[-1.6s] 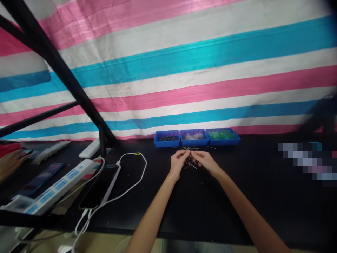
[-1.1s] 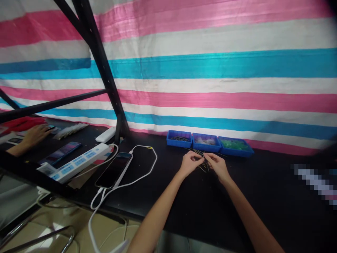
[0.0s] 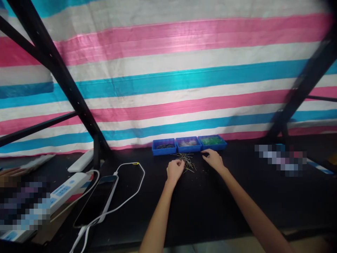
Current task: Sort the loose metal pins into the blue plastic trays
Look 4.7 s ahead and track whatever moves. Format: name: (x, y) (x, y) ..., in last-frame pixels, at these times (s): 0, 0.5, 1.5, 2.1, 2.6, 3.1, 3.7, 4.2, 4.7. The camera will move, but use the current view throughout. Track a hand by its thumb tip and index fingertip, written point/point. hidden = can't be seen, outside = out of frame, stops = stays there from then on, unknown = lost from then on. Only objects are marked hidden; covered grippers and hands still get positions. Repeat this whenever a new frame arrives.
thin metal pin: hidden hidden (193, 160) (190, 159) (182, 156) hidden hidden hidden hidden
left hand: (184, 161)/(184, 167) (187, 158)/(191, 164) (194, 162)/(194, 163) (190, 158)/(189, 158) (182, 156)/(181, 154) (175, 158)/(177, 160) (181, 159)/(183, 160) (183, 160)/(184, 160) (184, 160)/(184, 159)
right hand: (204, 156)/(202, 153) (205, 156)/(203, 154) (193, 159)/(191, 158) (191, 163)/(190, 164) (191, 156)/(189, 158) (183, 164)/(183, 153) (191, 163)/(190, 160) (192, 158)/(190, 159) (188, 164)/(189, 158)

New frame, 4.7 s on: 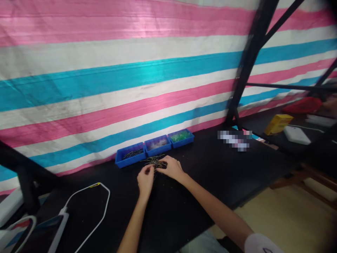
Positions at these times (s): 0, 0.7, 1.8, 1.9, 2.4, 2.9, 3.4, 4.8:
left hand: (152, 167)/(153, 165) (151, 167)/(153, 165) (156, 164)/(157, 165) (156, 165)/(157, 166) (156, 165)/(158, 164) (153, 164)/(154, 163) (156, 166)/(157, 165) (149, 168)/(147, 180)
right hand: (157, 170)/(158, 162) (160, 165)/(159, 164) (158, 163)/(156, 159) (158, 163)/(156, 160) (158, 162)/(156, 161) (157, 163)/(156, 164) (157, 163)/(158, 163) (174, 178)/(169, 160)

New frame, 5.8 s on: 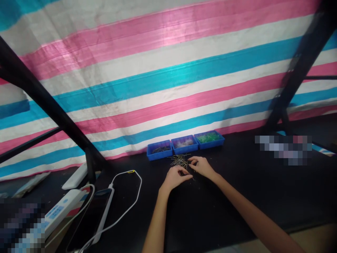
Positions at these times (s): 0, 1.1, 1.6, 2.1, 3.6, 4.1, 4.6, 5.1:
left hand: (191, 176)/(188, 175) (188, 170)/(185, 165) (183, 165)/(183, 175) (186, 165)/(185, 166) (190, 179)/(187, 172) (190, 179)/(189, 176) (180, 161)/(180, 160) (178, 159)/(179, 159)
right hand: (191, 165)/(188, 161) (196, 159)/(194, 157) (191, 163)/(191, 163) (190, 160)/(188, 160) (190, 158)/(188, 158) (174, 153)/(172, 148) (182, 160)/(179, 159) (180, 165)/(177, 166)

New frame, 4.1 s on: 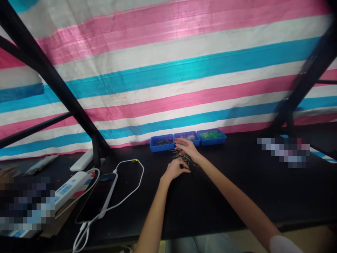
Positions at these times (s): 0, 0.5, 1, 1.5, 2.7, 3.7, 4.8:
thin metal pin: hidden (183, 152) (181, 154) (183, 152) (181, 153) (173, 142) hidden
left hand: (191, 171)/(189, 169) (182, 153)/(182, 153) (181, 152)/(181, 152) (182, 152)/(180, 152) (180, 152)/(179, 151) (167, 149)/(171, 149) (185, 159)/(186, 161)
right hand: (177, 145)/(175, 141) (184, 153)/(181, 152) (182, 158)/(179, 158) (185, 152)/(183, 153) (183, 156)/(181, 157) (177, 144)/(174, 142) (190, 161)/(189, 157)

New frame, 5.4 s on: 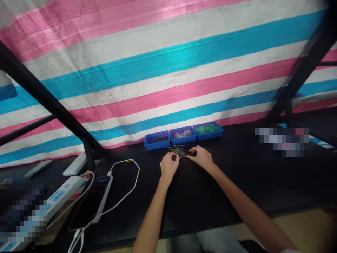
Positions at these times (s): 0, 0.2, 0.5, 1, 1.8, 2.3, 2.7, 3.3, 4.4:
thin metal pin: hidden hidden hidden hidden (186, 156) (184, 157) (184, 157) (183, 154) (180, 153)
left hand: (178, 155)/(178, 159) (178, 155)/(178, 158) (178, 155)/(178, 158) (178, 155)/(178, 158) (187, 158)/(187, 155) (187, 159)/(188, 159) (187, 158)/(186, 159) (184, 155)/(184, 155) (180, 151)/(179, 150)
right hand: (188, 156)/(190, 153) (189, 155)/(191, 152) (191, 154)/(191, 153) (191, 153)/(191, 152) (186, 151)/(183, 149) (183, 155)/(180, 155) (183, 156)/(181, 156) (184, 152)/(182, 151) (180, 156)/(180, 157)

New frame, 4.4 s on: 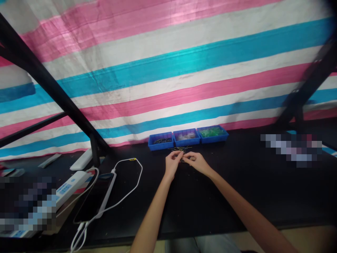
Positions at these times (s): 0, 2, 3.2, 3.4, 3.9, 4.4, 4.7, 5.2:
right hand: (183, 158)/(182, 159) (182, 157)/(181, 153) (190, 159)/(187, 157) (189, 156)/(187, 155) (187, 152)/(185, 150) (185, 155)/(183, 151) (187, 153)/(186, 152) (182, 159)/(182, 158)

